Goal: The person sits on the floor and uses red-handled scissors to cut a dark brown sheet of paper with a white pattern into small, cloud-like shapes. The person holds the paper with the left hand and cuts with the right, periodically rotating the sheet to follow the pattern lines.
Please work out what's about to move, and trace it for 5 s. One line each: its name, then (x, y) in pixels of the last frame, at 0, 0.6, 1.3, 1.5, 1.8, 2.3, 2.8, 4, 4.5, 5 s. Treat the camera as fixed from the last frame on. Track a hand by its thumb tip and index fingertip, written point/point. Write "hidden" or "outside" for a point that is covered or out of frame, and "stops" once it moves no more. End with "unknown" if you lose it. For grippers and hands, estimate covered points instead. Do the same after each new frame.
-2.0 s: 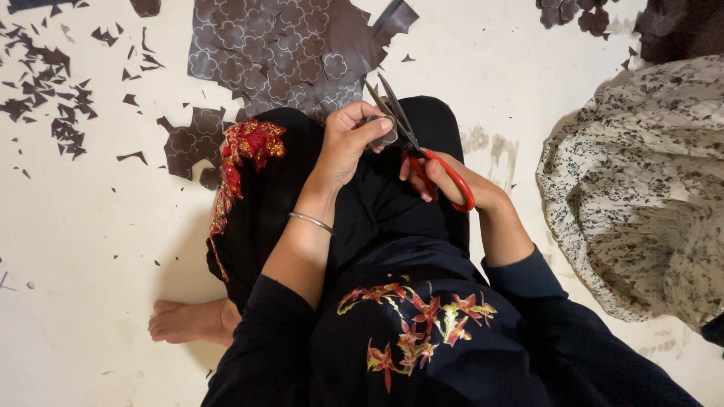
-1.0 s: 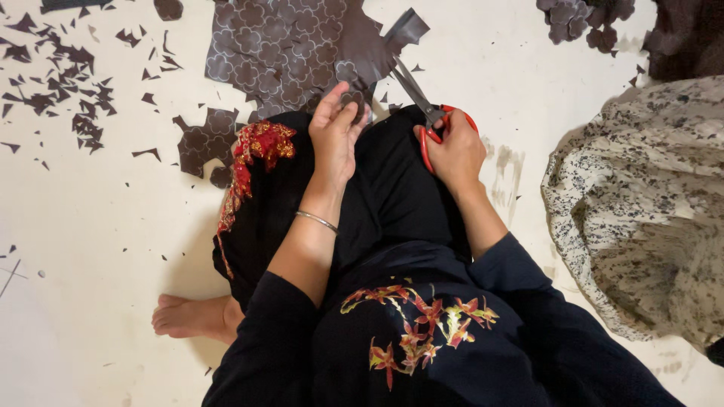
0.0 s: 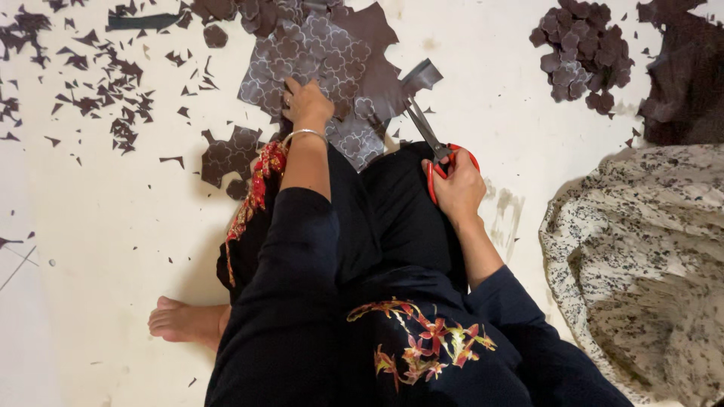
red-handled scissors: (440, 151) (469, 151) (490, 172) (468, 175) (470, 175) (481, 175) (431, 217) (412, 212) (430, 232) (437, 232)
jagged brown sheet with white flower outlines: hidden (400, 80) (426, 161) (407, 169) (415, 177) (404, 167) (371, 137) (381, 143) (398, 171) (404, 172)
left hand: (330, 101)/(317, 72) (402, 144)/(395, 103) (390, 181)/(397, 174) (397, 181)/(406, 183) (405, 201)/(409, 195) (400, 183)/(405, 182) (378, 160)/(375, 154) (395, 173)/(388, 167) (414, 203)/(414, 207) (419, 209)/(420, 212)
right hand: (424, 162)/(447, 165) (449, 160)/(452, 160) (449, 187)/(465, 180) (436, 192)/(448, 184) (441, 187)/(452, 177) (450, 185)/(459, 178) (420, 224)/(425, 240) (406, 230)/(395, 210) (431, 265)/(410, 231) (442, 269)/(411, 225)

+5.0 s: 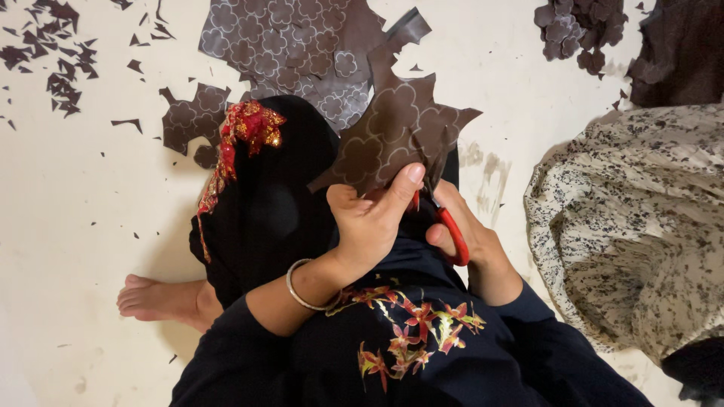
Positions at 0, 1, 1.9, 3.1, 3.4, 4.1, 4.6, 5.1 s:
red-handled scissors: (431, 197) (430, 195) (428, 187) (429, 183) (436, 171) (445, 169) (449, 173) (442, 175)
left hand: (414, 170)/(415, 174) (412, 168)/(411, 169) (410, 164)/(410, 166) (409, 161)/(408, 157) (413, 159)/(411, 155) (412, 159)/(411, 153) (412, 155)/(411, 157) (411, 165)/(410, 144)
right hand: (438, 237)/(402, 190) (446, 232)/(410, 199) (443, 219)/(415, 193) (440, 214)/(418, 193) (456, 209)/(424, 186) (468, 208)/(446, 187) (484, 219)/(448, 191) (468, 224)/(442, 196)

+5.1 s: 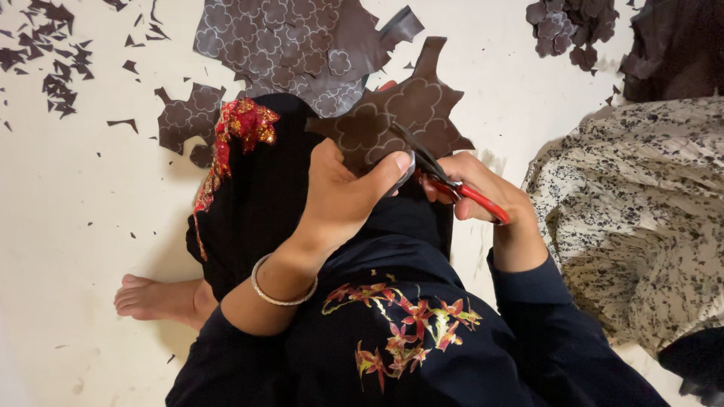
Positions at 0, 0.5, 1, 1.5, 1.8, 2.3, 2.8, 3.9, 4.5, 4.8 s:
red-handled scissors: (436, 171) (431, 173) (430, 174) (431, 177) (431, 180) (420, 178) (420, 174) (459, 182) (473, 112) (507, 112)
jagged brown sheet with white flower outlines: (398, 120) (398, 121) (396, 120) (398, 122) (396, 124) (385, 119) (387, 117) (323, 86) (394, 154) (403, 113)
left hand: (403, 161)/(402, 141) (401, 161)/(400, 128) (395, 153)/(377, 86) (395, 157)/(380, 90) (393, 159)/(371, 85) (390, 150)/(367, 80) (398, 150)/(383, 99) (336, 114)/(302, 80) (386, 173)/(393, 108) (396, 212)/(415, 143)
right hand: (462, 219)/(437, 193) (476, 213)/(430, 201) (478, 209)/(416, 197) (485, 210)/(423, 214) (479, 221)/(429, 206) (459, 216)/(412, 211) (461, 214)/(413, 206) (487, 227)/(444, 195) (430, 151)/(429, 136) (448, 135)/(444, 129)

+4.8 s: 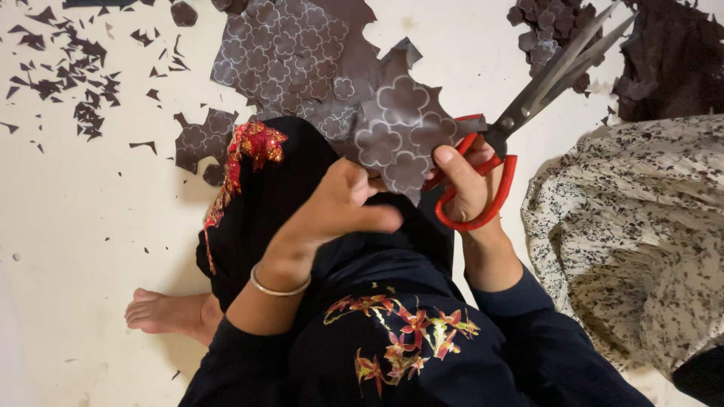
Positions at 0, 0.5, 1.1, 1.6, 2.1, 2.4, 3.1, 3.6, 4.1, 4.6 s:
red-handled scissors: (500, 130) (432, 168) (417, 191) (418, 193) (420, 193) (420, 191) (419, 188) (418, 186) (421, 186) (414, 193)
jagged brown sheet with white flower outlines: (403, 132) (368, 128) (373, 132) (373, 137) (374, 137) (372, 137) (370, 130) (378, 125) (388, 122) (396, 127)
left hand: (395, 222)/(412, 158) (391, 159)/(394, 151) (397, 163)/(395, 172) (398, 165)/(395, 176) (400, 167)/(398, 172) (401, 163)/(398, 176) (401, 161)/(396, 166) (391, 163)/(379, 133) (378, 148)/(377, 143) (366, 135)/(366, 141)
right hand: (445, 152)/(442, 147) (426, 217)/(406, 166) (424, 241)/(390, 201) (434, 242)/(392, 204) (444, 240)/(401, 207) (443, 237)/(398, 208) (449, 230)/(401, 205) (455, 229)/(410, 206) (463, 230)/(405, 211) (463, 233)/(404, 222)

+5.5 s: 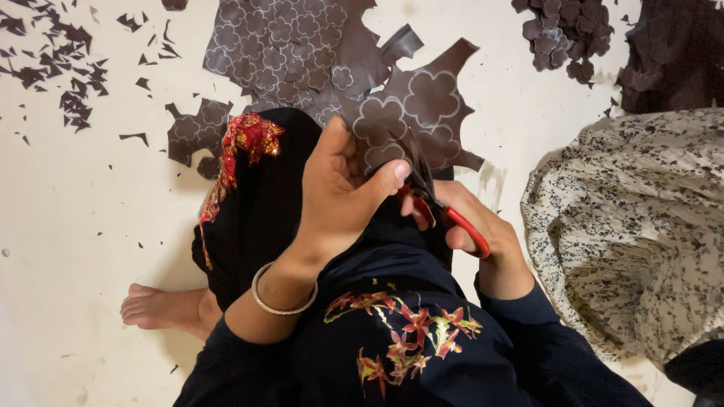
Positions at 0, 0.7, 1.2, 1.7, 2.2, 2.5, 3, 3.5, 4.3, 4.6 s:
red-handled scissors: (425, 190) (425, 191) (424, 192) (422, 190) (422, 189) (426, 190) (424, 189) (435, 195) (467, 203) (467, 204)
jagged brown sheet with white flower outlines: (412, 121) (414, 121) (415, 122) (413, 120) (412, 117) (417, 119) (426, 113) (391, 92) (419, 129) (430, 143)
left hand: (402, 166)/(385, 132) (403, 169)/(383, 117) (404, 171)/(386, 114) (405, 171)/(382, 107) (407, 170)/(385, 113) (408, 170)/(387, 109) (404, 161)/(396, 165) (371, 137)/(357, 104) (398, 160)/(400, 113) (404, 177)/(414, 132)
right hand: (471, 242)/(403, 204) (475, 243)/(410, 214) (472, 245)/(421, 220) (476, 244)/(407, 218) (468, 236)/(420, 217) (469, 236)/(421, 215) (459, 238)/(422, 218) (476, 240)/(418, 217) (522, 243)/(466, 231) (526, 243)/(473, 232)

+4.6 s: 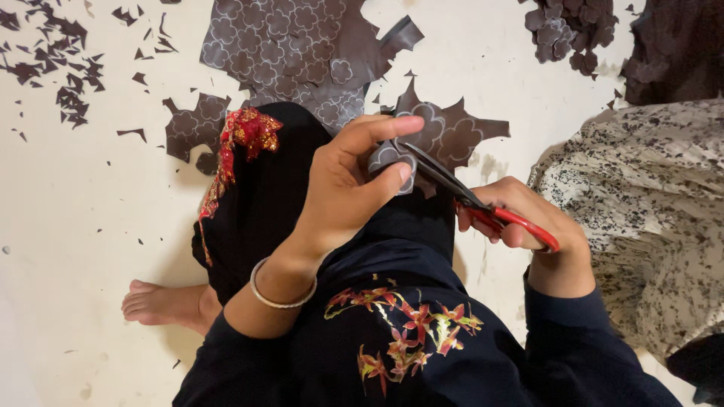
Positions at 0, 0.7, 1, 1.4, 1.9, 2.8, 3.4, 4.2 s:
jagged brown sheet with white flower outlines: (430, 139) (443, 136) (448, 135) (454, 141) (458, 144) (466, 151) (461, 150) (464, 164)
left hand: (404, 174)/(414, 127) (414, 183)/(418, 136) (424, 178)/(420, 131) (424, 182)/(425, 138) (425, 187)/(428, 142) (427, 192)/(435, 143) (423, 195)/(437, 132) (431, 201)/(449, 147)
right hand: (528, 240)/(474, 228) (524, 245)/(460, 217) (516, 241)/(455, 212) (527, 243)/(460, 217) (529, 243)/(462, 214) (523, 236)/(468, 214) (537, 240)/(471, 217) (497, 250)/(454, 221)

